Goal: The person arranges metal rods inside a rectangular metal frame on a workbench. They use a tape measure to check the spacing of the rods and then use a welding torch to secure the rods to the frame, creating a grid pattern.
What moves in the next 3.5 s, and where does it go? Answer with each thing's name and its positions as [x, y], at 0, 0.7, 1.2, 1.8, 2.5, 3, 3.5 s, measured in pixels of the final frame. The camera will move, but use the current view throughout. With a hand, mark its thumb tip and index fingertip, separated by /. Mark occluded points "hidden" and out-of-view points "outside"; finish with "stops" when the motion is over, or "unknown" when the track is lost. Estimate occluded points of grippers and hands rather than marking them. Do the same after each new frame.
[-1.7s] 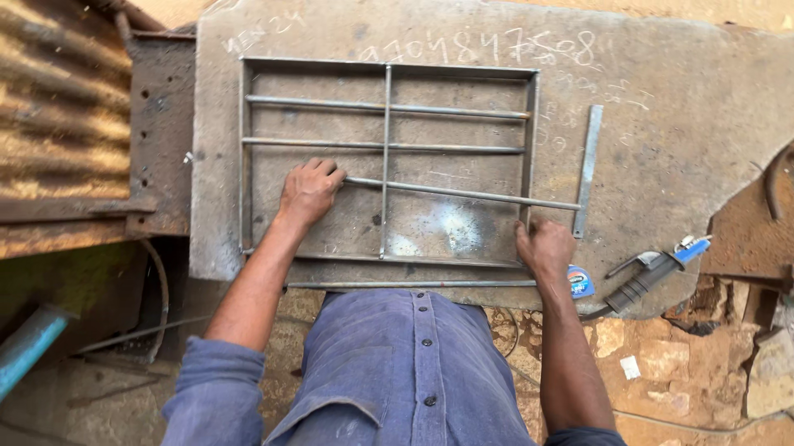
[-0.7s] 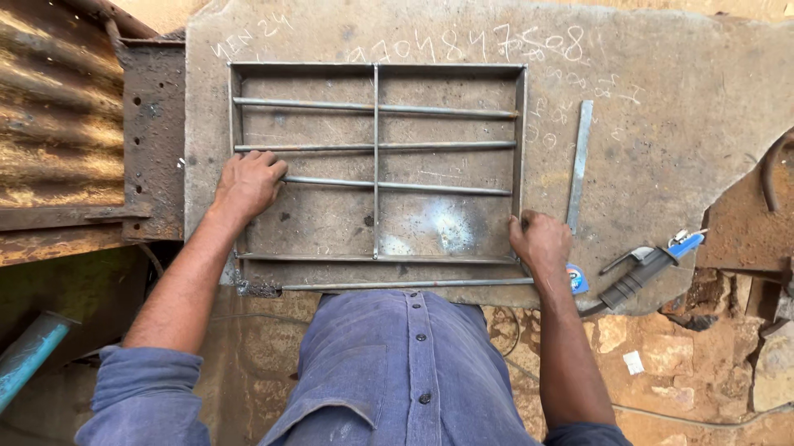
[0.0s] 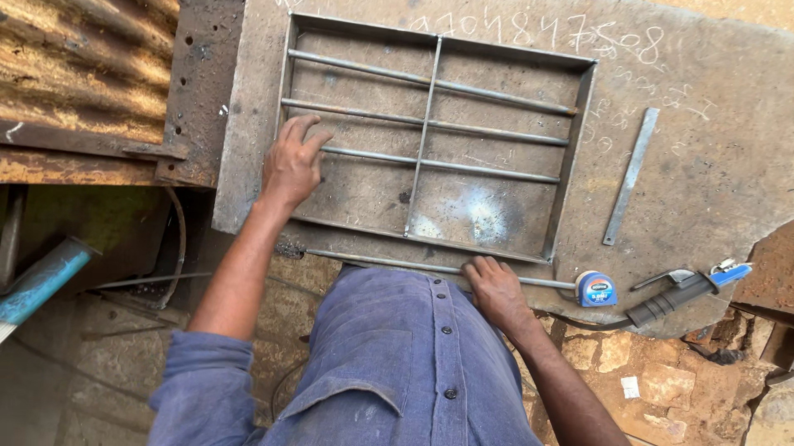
steel rod with yellowish rust: [440, 269] [472, 273] [597, 277] [582, 255] [566, 240] [557, 218] [509, 190]
left hand: [315, 152]/[326, 137] [282, 163]/[277, 148] [285, 187]/[257, 165] [286, 185]/[267, 166] [393, 207]/[398, 188] [390, 203]/[396, 185] [426, 165]/[435, 153]
right hand: [476, 285]/[468, 268] [492, 284]/[492, 271] [604, 289]/[605, 274] [593, 269]/[597, 257] [579, 249]/[581, 241] [601, 237]/[606, 223] [539, 234]/[558, 205]

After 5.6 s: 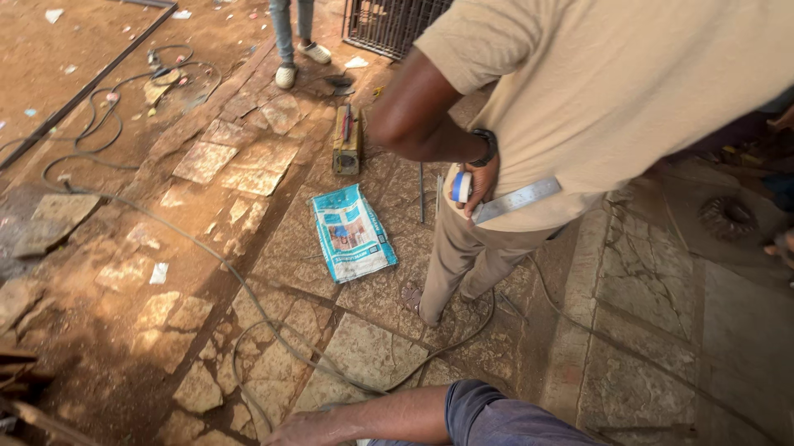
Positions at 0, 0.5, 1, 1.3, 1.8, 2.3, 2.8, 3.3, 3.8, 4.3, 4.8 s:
right hand: outside outside outside [394, 401]/[375, 390] [400, 378]/[380, 373] outside outside outside outside outside outside

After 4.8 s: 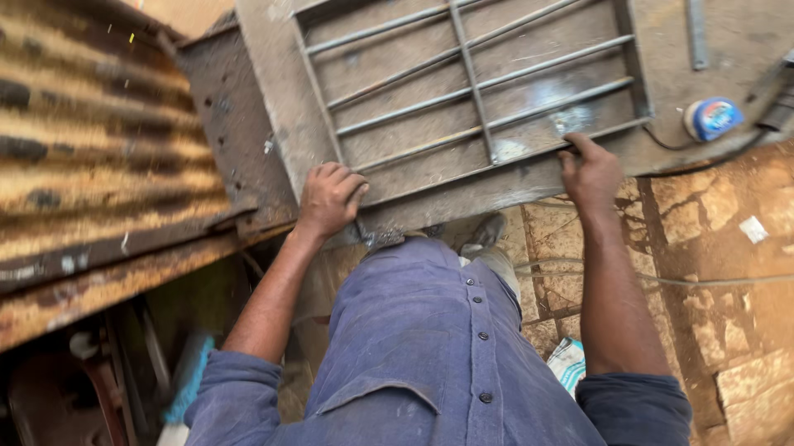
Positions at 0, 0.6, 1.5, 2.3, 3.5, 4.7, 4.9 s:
blue and white tape measure: [712, 119] [712, 119] [731, 136] [559, 161] [559, 222] [633, 155] [630, 153]
left hand: [367, 187]/[363, 181] [378, 202]/[365, 204] [388, 165]/[381, 159] [537, 173]/[542, 151] [326, 83]/[317, 67] [327, 117]/[320, 105] [325, 115]/[318, 105]
right hand: [559, 155]/[564, 141] [557, 146]/[566, 134] [712, 133]/[738, 112] [559, 199]/[560, 146] [543, 226]/[544, 206] [620, 157]/[630, 144] [625, 154]/[629, 142]

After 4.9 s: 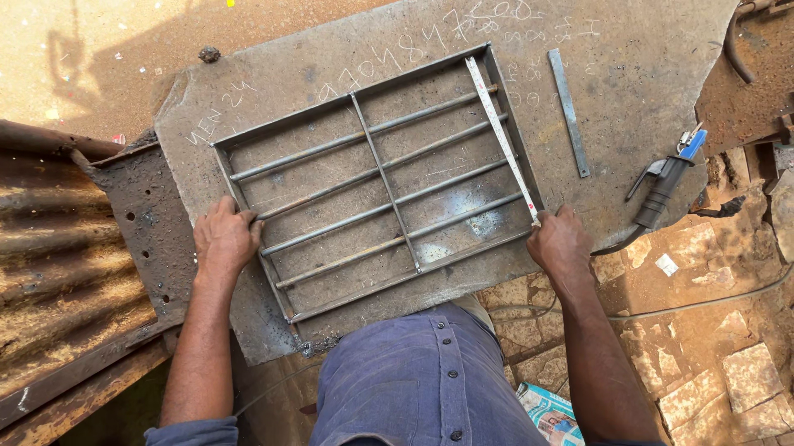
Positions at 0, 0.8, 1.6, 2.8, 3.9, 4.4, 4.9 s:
dark steel rod: [381, 167] [384, 167] [377, 181] [370, 186] [385, 163] stops
blue and white tape measure: [545, 232] [553, 228] [371, 328] [355, 320] [535, 220] [607, 218] [630, 212]
blue and black welding electrode holder: [667, 180] [667, 180] [667, 180] [667, 180] [667, 180] [667, 180] [682, 168]
left hand: [262, 227]/[253, 217] [264, 230]/[255, 219] [270, 231]/[265, 227] [270, 235]/[266, 230] [261, 218]/[253, 210] [262, 216]/[253, 206] [261, 212]/[254, 202]
right hand: [541, 233]/[543, 219] [549, 232]/[550, 219] [352, 329]/[350, 311] [333, 317]/[329, 304] [535, 219]/[538, 211] [591, 215]/[600, 201] [652, 177]/[698, 170]

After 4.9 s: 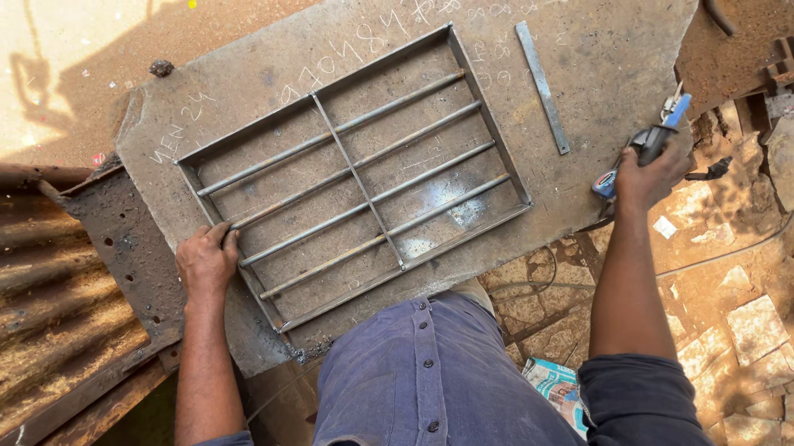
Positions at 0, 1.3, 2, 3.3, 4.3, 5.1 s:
dark steel rod: [354, 166] [352, 166] [354, 161] [372, 159] [369, 154] [354, 137]
blue and black welding electrode holder: [655, 140] [584, 159] [584, 145] [378, 290] [366, 304] [337, 322]
left hand: [236, 233]/[227, 224] [237, 236]/[227, 227] [236, 234]/[228, 226] [248, 228]/[243, 228] [248, 223]/[238, 224] [234, 210]/[230, 207]
right hand: [626, 152]/[671, 140] [598, 151]/[585, 136] [594, 144]/[573, 127] [371, 288]/[357, 268] [354, 334]/[358, 295] [322, 372]/[337, 312]

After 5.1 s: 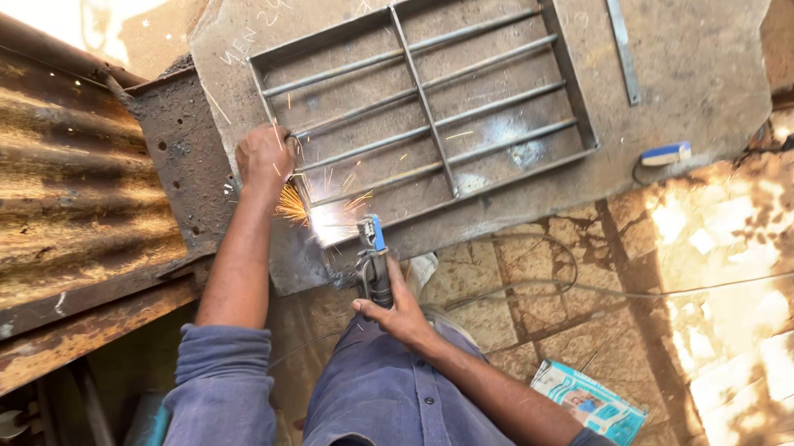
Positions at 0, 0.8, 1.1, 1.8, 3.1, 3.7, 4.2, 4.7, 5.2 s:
blue and white tape measure: [665, 155] [665, 155] [665, 155] [665, 155] [665, 155] [665, 155] [665, 155] [653, 164] [581, 151]
blue and black welding electrode holder: [375, 263] [562, 159] [567, 119] [574, 99] [569, 91] [681, 53] [661, 55] [646, 73] [646, 73]
left hand: [293, 140]/[289, 137] [292, 137]/[286, 129] [293, 139]/[286, 132] [290, 137]/[283, 129] [292, 138]/[283, 131] [292, 138]/[283, 130] [292, 140]/[284, 134] [295, 144]/[274, 123] [443, 143]/[440, 113]
right hand: [356, 303]/[377, 251] [549, 207]/[590, 140] [575, 163]/[581, 105] [570, 148]/[588, 87] [562, 141]/[584, 76] [625, 94]/[671, 68] [630, 106]/[658, 69] [642, 170]/[656, 136] [614, 136]/[582, 135]

